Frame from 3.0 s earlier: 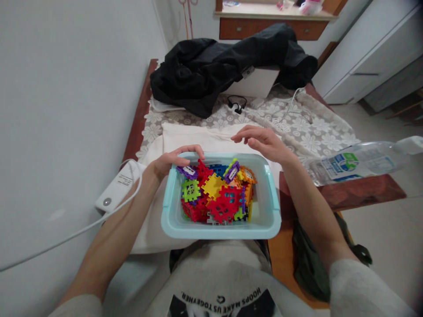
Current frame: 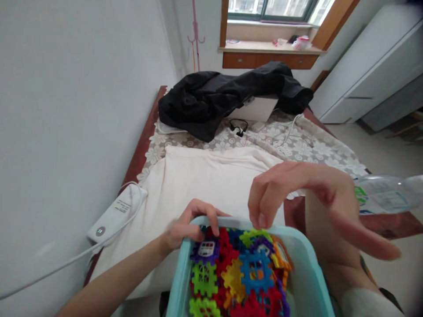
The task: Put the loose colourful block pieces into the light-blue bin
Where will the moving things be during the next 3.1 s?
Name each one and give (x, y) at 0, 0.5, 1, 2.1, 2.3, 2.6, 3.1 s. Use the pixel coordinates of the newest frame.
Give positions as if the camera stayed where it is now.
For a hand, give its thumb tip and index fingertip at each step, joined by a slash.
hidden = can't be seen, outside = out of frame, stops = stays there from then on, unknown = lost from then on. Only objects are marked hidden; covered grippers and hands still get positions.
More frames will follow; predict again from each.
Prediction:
light-blue plastic bin: (250, 277) (229, 232) (227, 234) (237, 223) (240, 222) (239, 211) (242, 213)
left hand: (202, 245)/(218, 235) (189, 200)/(196, 189) (193, 185)/(198, 184) (165, 238)/(193, 195) (171, 235)/(189, 191) (176, 214)/(192, 182) (195, 207)/(198, 182)
right hand: (374, 286)/(260, 232) (246, 205)/(204, 192) (212, 253)/(181, 222) (254, 183)/(238, 168) (256, 181)/(240, 165) (256, 176)/(241, 164) (256, 175)/(239, 172)

